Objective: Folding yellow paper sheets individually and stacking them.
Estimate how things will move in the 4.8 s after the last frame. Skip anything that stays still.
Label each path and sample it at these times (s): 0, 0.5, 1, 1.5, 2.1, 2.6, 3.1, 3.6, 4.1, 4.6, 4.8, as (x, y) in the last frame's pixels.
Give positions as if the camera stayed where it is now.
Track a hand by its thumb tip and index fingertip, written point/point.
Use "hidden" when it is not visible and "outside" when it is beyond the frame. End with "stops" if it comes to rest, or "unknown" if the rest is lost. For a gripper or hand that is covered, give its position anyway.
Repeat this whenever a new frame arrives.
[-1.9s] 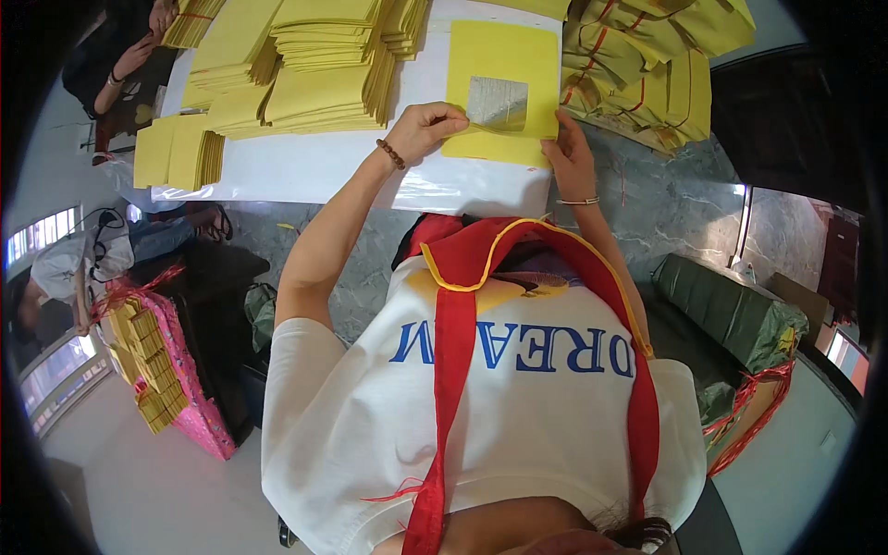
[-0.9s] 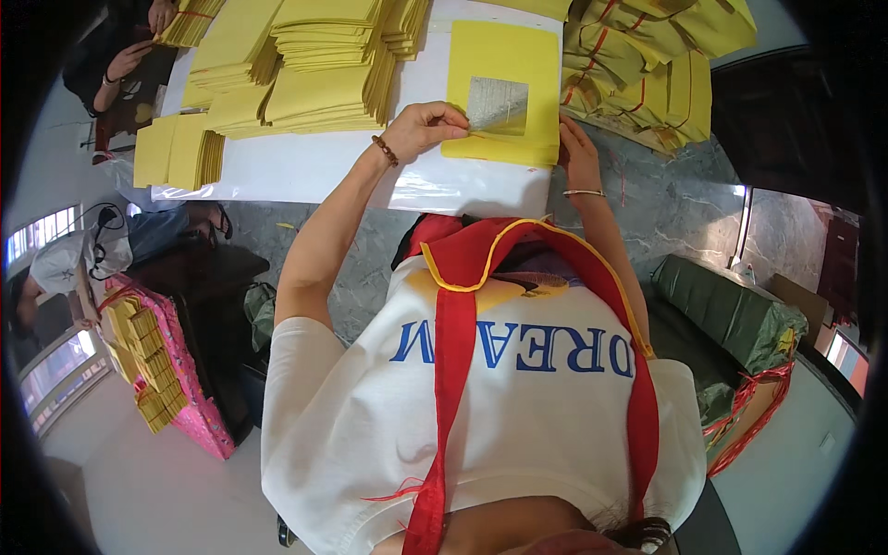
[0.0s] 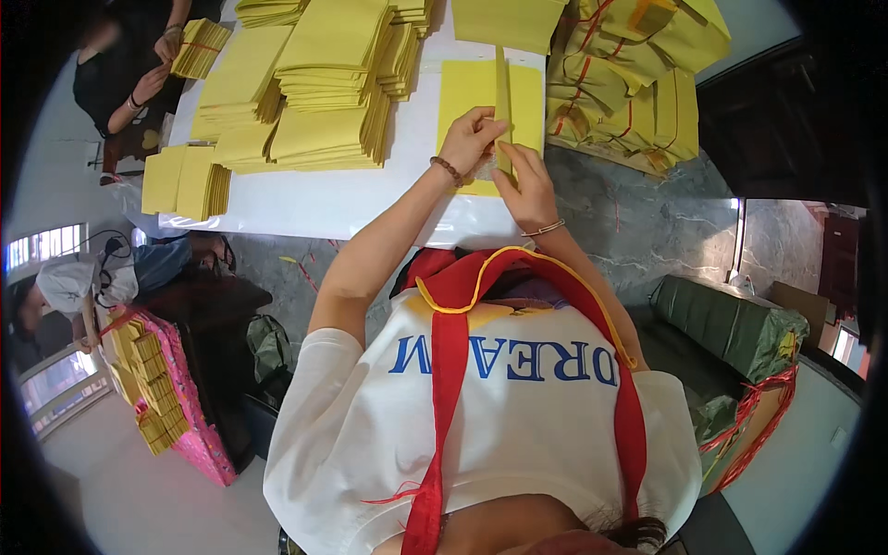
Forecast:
right hand: (499, 170)/(507, 144) (499, 159)/(507, 139) (507, 160)/(514, 144) (516, 156)/(524, 136) stops

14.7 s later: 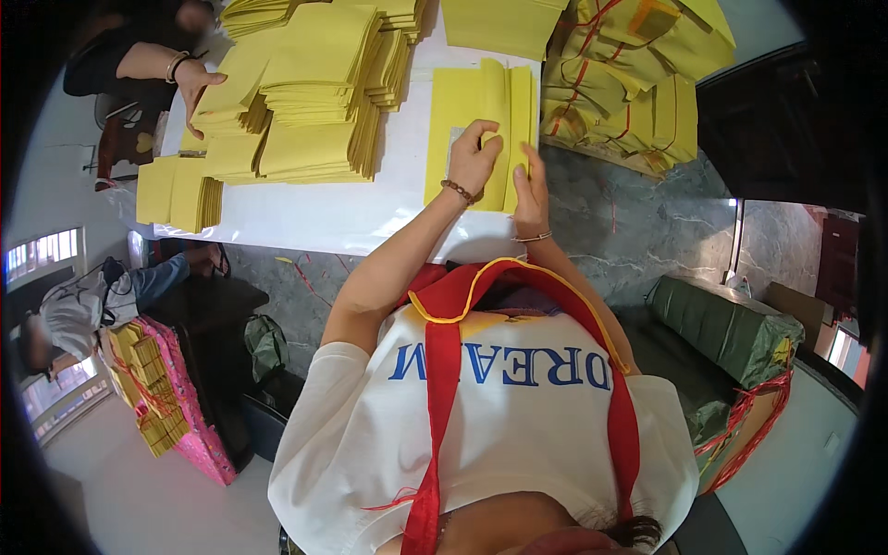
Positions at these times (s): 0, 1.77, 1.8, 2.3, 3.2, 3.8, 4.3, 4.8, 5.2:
bunch of yellow paper sheets with foil square: (473, 135) (487, 140) (486, 141) (480, 184) (475, 164) (476, 169) (474, 168) (477, 167) (456, 187)
left hand: (499, 143)/(496, 136) (429, 137)/(431, 103) (435, 139)/(434, 104) (442, 208)/(449, 190) (439, 174)/(425, 165) (488, 170)/(484, 140) (494, 190)/(491, 155) (484, 202)/(492, 171) (450, 210)/(462, 171)
right hand: (518, 164)/(517, 148) (532, 142)/(525, 123) (532, 142)/(525, 123) (548, 198)/(545, 170) (506, 177)/(518, 149) (507, 175)/(514, 151) (487, 222)/(497, 181) (498, 210)/(503, 178) (548, 168)/(548, 151)

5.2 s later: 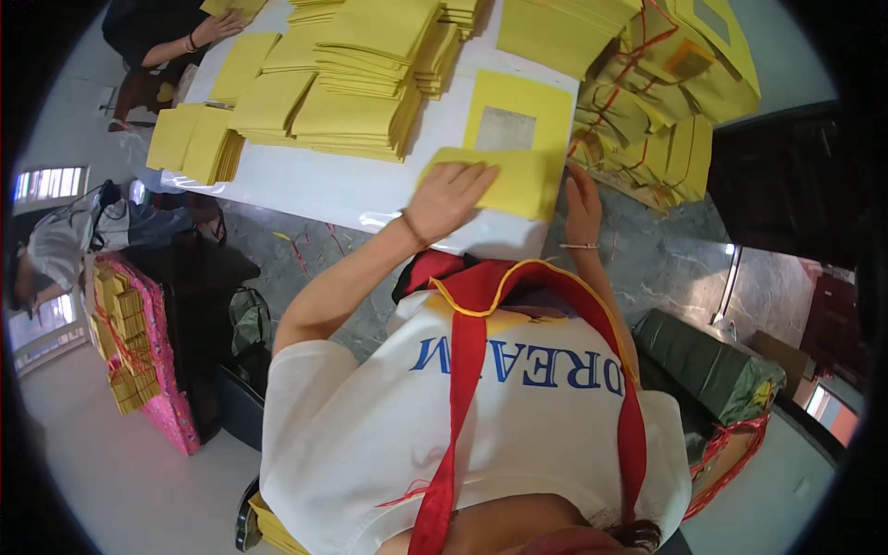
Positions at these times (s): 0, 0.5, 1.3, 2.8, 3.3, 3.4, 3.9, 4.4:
bunch of yellow paper sheets with foil square: (488, 182) (361, 192) stops
bunch of yellow paper sheets with foil square: (516, 123) (516, 123) (520, 143) (517, 151) stops
left hand: (478, 203)/(497, 168) (352, 214)/(367, 187) (447, 190)/(454, 166) (521, 144)/(523, 150) stops
right hand: (573, 182)/(574, 166) (557, 177)/(563, 158) (553, 180)/(560, 162) (546, 177)/(562, 155) (561, 169)/(551, 154) (560, 169)/(551, 155) (549, 175)/(559, 152) (551, 173)/(555, 154)

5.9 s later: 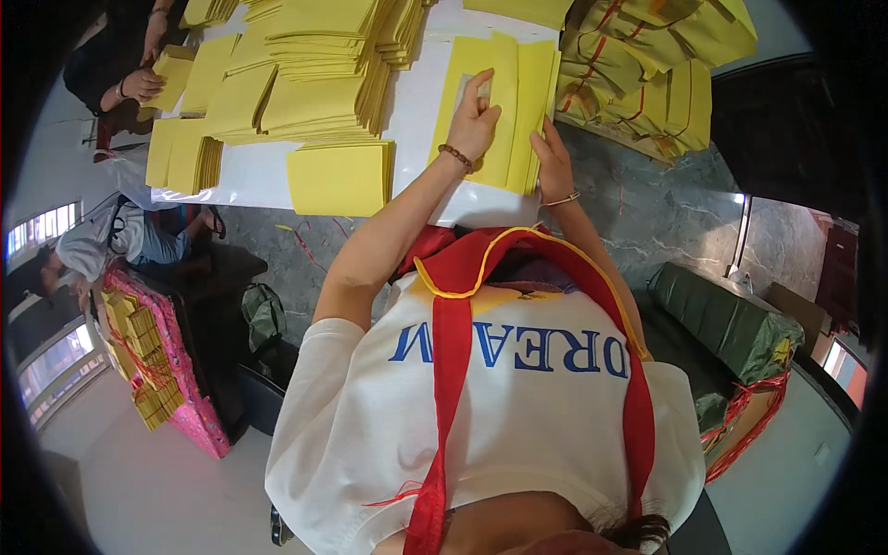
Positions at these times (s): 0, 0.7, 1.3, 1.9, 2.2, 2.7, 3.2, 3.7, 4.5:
left hand: (496, 112)/(492, 82) (535, 117)/(518, 93) (543, 124)/(520, 92) (508, 108)/(509, 87) (531, 116)/(521, 101) (534, 119)/(521, 100) (519, 113)/(516, 100) (527, 113)/(517, 97) (531, 115)/(522, 98)

